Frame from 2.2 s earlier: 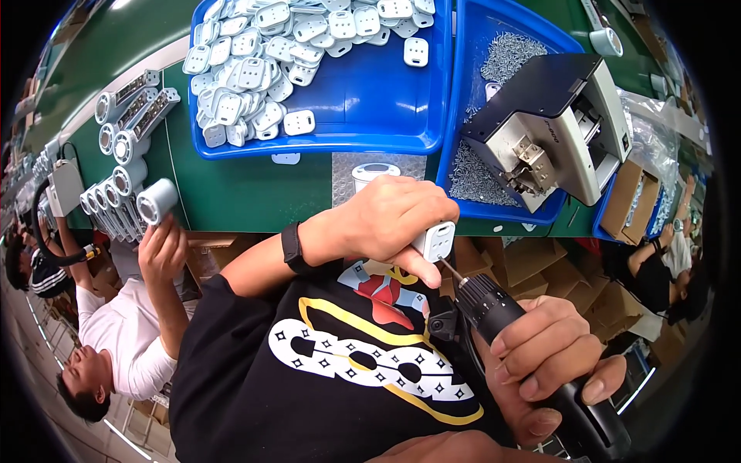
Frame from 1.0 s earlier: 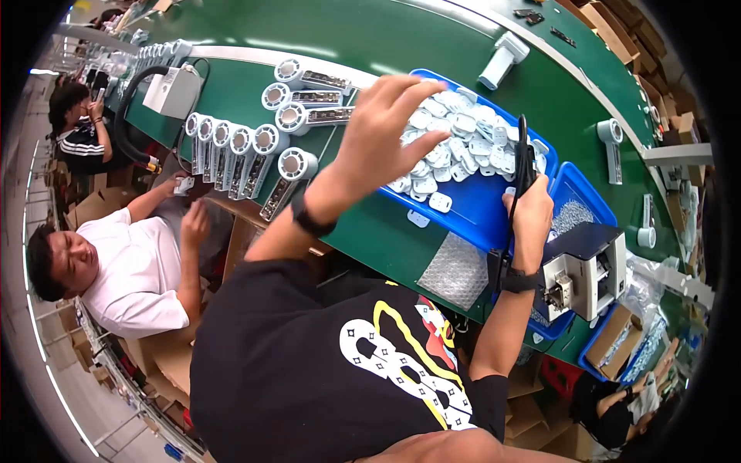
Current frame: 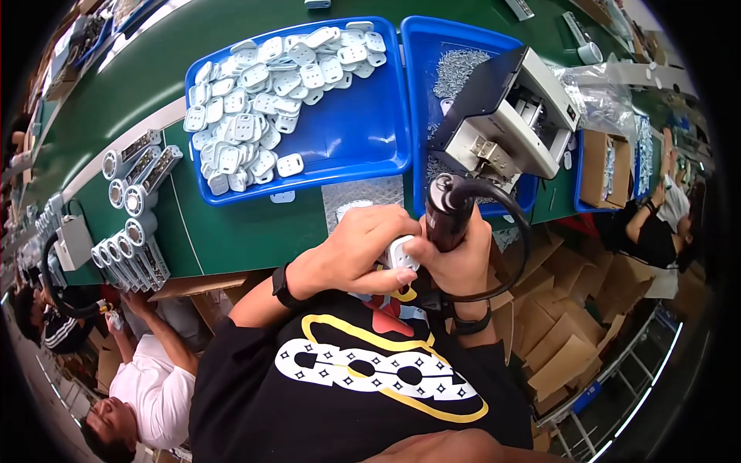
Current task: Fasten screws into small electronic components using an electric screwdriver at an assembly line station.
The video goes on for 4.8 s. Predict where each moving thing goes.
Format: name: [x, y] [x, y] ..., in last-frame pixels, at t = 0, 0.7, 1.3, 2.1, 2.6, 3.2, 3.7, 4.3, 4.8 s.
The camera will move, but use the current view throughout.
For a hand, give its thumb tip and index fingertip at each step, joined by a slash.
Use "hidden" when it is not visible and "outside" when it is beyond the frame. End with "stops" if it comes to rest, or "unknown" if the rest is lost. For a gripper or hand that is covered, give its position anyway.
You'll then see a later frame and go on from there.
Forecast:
black electric screwdriver: [447, 218] [582, 221] [567, 188] [541, 301] [533, 297] [553, 294] [571, 201] [546, 265] [565, 292]
pale blue handheld fan: [380, 235] [388, 222] [390, 222] [392, 221] [394, 220] [390, 223] [392, 222] [395, 221] [397, 237]
pale blue plastic end cap: [402, 255] [411, 242] [415, 239] [419, 240] [421, 242] [420, 242] [422, 242] [423, 242] [440, 262]
left hand: [414, 280]/[412, 235] [419, 283]/[419, 221] [419, 290]/[422, 220] [425, 284]/[424, 220] [424, 290]/[426, 221] [424, 291]/[425, 221] unknown
right hand: [401, 250]/[441, 187] [601, 223]/[598, 182] [601, 184]/[581, 147] [581, 394]/[624, 297] [571, 395]/[594, 284] [612, 379]/[621, 275] [629, 253]/[616, 178] [610, 365]/[605, 247] [618, 342]/[613, 265]

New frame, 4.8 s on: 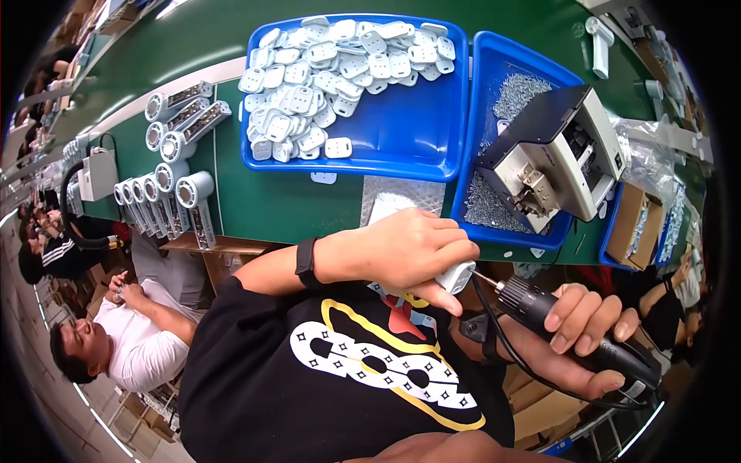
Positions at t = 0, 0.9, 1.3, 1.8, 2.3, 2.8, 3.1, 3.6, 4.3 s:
black electric screwdriver: [573, 333] [389, 54] [418, 86] [485, 227] [608, 237] [534, 344] [527, 332] [596, 240] [547, 349]
pale blue handheld fan: [424, 243] [612, 68] stops
pale blue handheld fan: [198, 206] [189, 210] [220, 243] [413, 235] [420, 234] stops
pale blue plastic end cap: hidden hidden [386, 122] [430, 261] [436, 261] [443, 263] stops
left hand: [452, 309]/[465, 246] [207, 212]/[175, 214] [261, 248]/[210, 240] [433, 304]/[439, 242] [449, 294]/[455, 238] [453, 299]/[458, 239] stops
right hand: [610, 395]/[624, 317] [370, 61]/[395, 34] [372, 116]/[395, 84] [427, 261]/[454, 218] [606, 225]/[632, 214] [539, 412]/[596, 368] [520, 397]/[580, 356] [597, 221]/[616, 206] [572, 396]/[618, 357]

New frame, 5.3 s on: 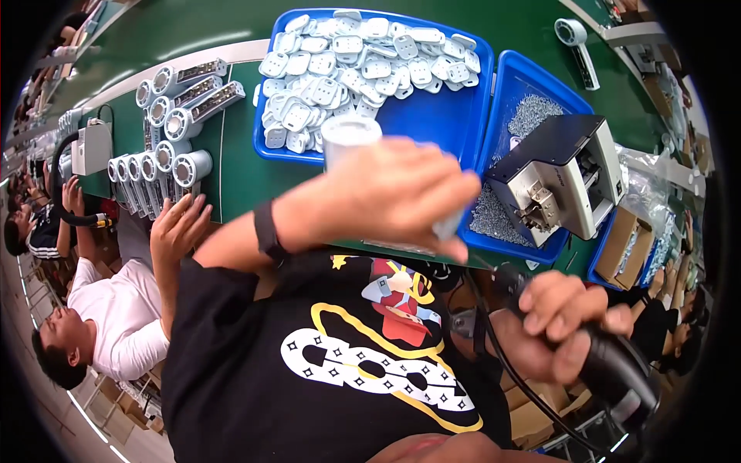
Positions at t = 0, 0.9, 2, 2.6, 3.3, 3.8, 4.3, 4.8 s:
black electric screwdriver: [579, 341] [449, 93] [615, 257] [585, 316] [562, 309] [601, 260] [609, 250] [619, 236]
pale blue handheld fan: [388, 176] outside hidden hidden hidden hidden hidden hidden
pale blue handheld fan: [188, 179] [189, 195] [425, 224] [428, 228] [424, 235] [428, 230] [425, 232] [428, 224]
pale blue plastic end cap: hidden [403, 109] [448, 249] [459, 253] [458, 257] [461, 253] [461, 255] [456, 248]
left hand: [460, 240]/[467, 174] [207, 217]/[179, 213] [456, 288]/[463, 232] [464, 291]/[470, 229] [466, 293]/[472, 231] [470, 291]/[477, 226] [465, 296]/[475, 228] [460, 292]/[472, 225]
right hand: [585, 355]/[626, 308] [396, 105]/[428, 78] [629, 267]/[632, 236] [607, 375]/[635, 317] [573, 392]/[622, 316] [616, 270]/[626, 236] [636, 259]/[632, 225] [638, 222]/[632, 206]

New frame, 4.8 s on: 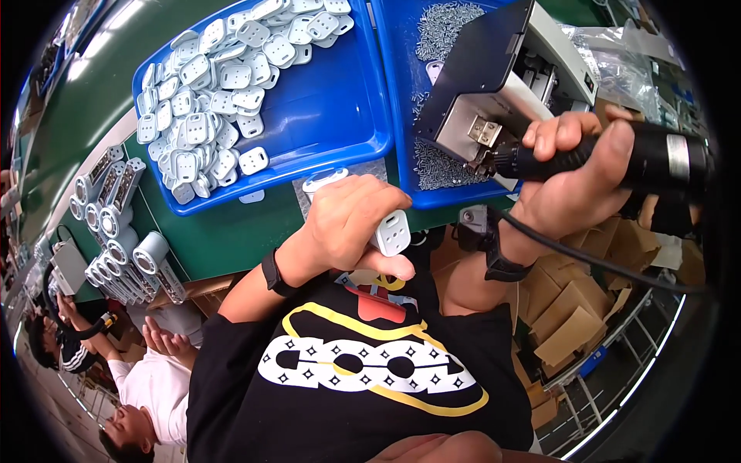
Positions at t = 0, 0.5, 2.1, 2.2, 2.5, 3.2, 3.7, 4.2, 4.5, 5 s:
black electric screwdriver: [602, 160] [595, 135] [591, 183] [593, 191] [576, 318] [593, 226] [593, 220] [533, 353] [528, 343] [530, 329]
pale blue handheld fan: [361, 210] [367, 218] [360, 240] [361, 236] [362, 227] [354, 223] [350, 220] [342, 218] [330, 211] [327, 216]
pale blue plastic end cap: [393, 233] [389, 232] [385, 220] [385, 219] [383, 228] [383, 229] [386, 232] [391, 233] [394, 238] [399, 231]
left hand: [417, 278]/[403, 199] [412, 277]/[399, 199] [412, 261]/[394, 191] [411, 262]/[393, 192] [408, 268]/[392, 196] [407, 275]/[392, 199] [410, 278]/[396, 203] [414, 278]/[400, 202] [415, 286]/[399, 206] [427, 273]/[408, 203]
right hand: [626, 139]/[610, 108] [612, 108]/[598, 94] [597, 151]/[599, 115] [607, 201]/[606, 141] [585, 370]/[634, 261] [605, 236]/[612, 166] [626, 233]/[623, 166] outside/[624, 373] [547, 455]/[623, 347] [555, 431]/[607, 328]

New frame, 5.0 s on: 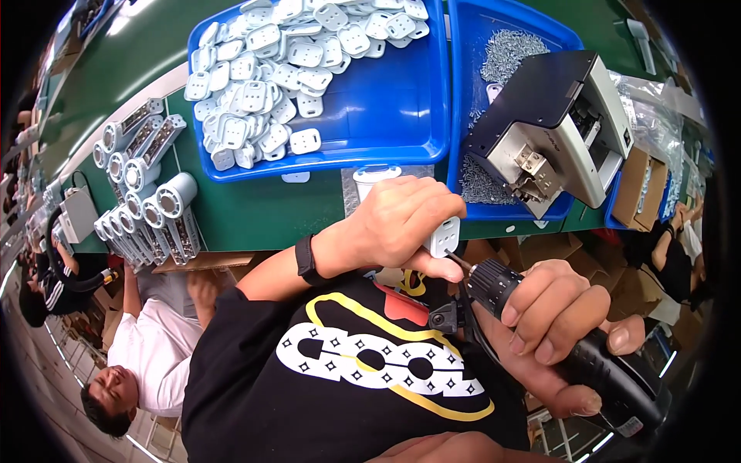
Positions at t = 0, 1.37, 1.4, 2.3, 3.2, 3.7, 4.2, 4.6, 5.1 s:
black electric screwdriver: [565, 338] [395, 145] [393, 162] [622, 256] [551, 344] [619, 251] [561, 323] [559, 323] [569, 277]
pale blue handheld fan: [411, 208] outside stops
pale blue handheld fan: [179, 212] [192, 260] [199, 270] [408, 236] [408, 233] [410, 231] [405, 230] [405, 231] [213, 81]
pale blue plastic end cap: hidden [335, 199] [332, 220] [424, 259] [435, 261] [438, 257] [436, 257] [439, 261] hidden
left hand: [463, 282]/[459, 212] [209, 272]/[191, 242] [216, 281]/[201, 238] [427, 256]/[427, 240] [438, 251]/[436, 241] [440, 248]/[437, 238] [438, 246]/[435, 235] [445, 250]/[436, 240] [344, 58]/[304, 55]
right hand: [573, 432]/[627, 340] [326, 186]/[354, 112] [327, 209]/[356, 129] [633, 247]/[648, 223] [530, 434]/[613, 359] [622, 216]/[652, 214] [584, 408]/[641, 323] [579, 394]/[631, 316] [481, 261]/[542, 172]

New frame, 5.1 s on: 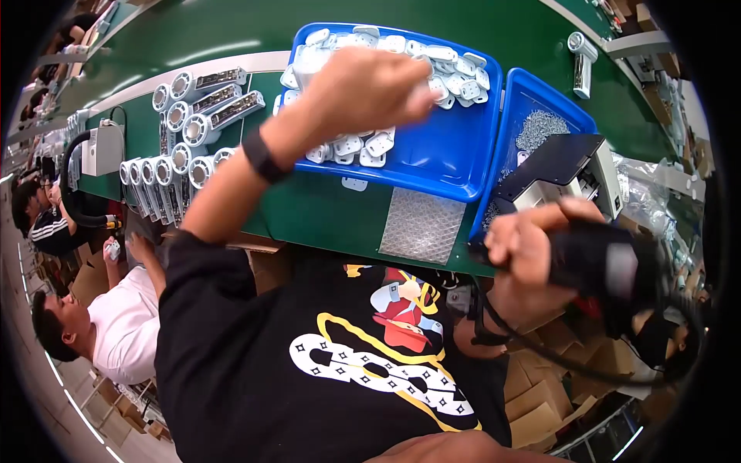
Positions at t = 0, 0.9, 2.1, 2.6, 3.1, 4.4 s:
black electric screwdriver: [573, 257] [493, 177] [533, 272] [585, 289] [606, 249] [562, 336]
pale blue handheld fan: [342, 75] [373, 2] hidden hidden hidden hidden
pale blue handheld fan: [204, 179] [231, 183] [438, 242] stops
pale blue plastic end cap: hidden [432, 196] [460, 264] stops
left hand: [435, 101]/[405, 87] [237, 224]/[214, 213] [456, 268]/[473, 235] [460, 266]/[472, 242] stops
right hand: [522, 242]/[558, 196] [444, 186]/[464, 136] [486, 258]/[521, 234] [591, 266]/[612, 255] [611, 228]/[619, 214] [591, 394]/[623, 341]

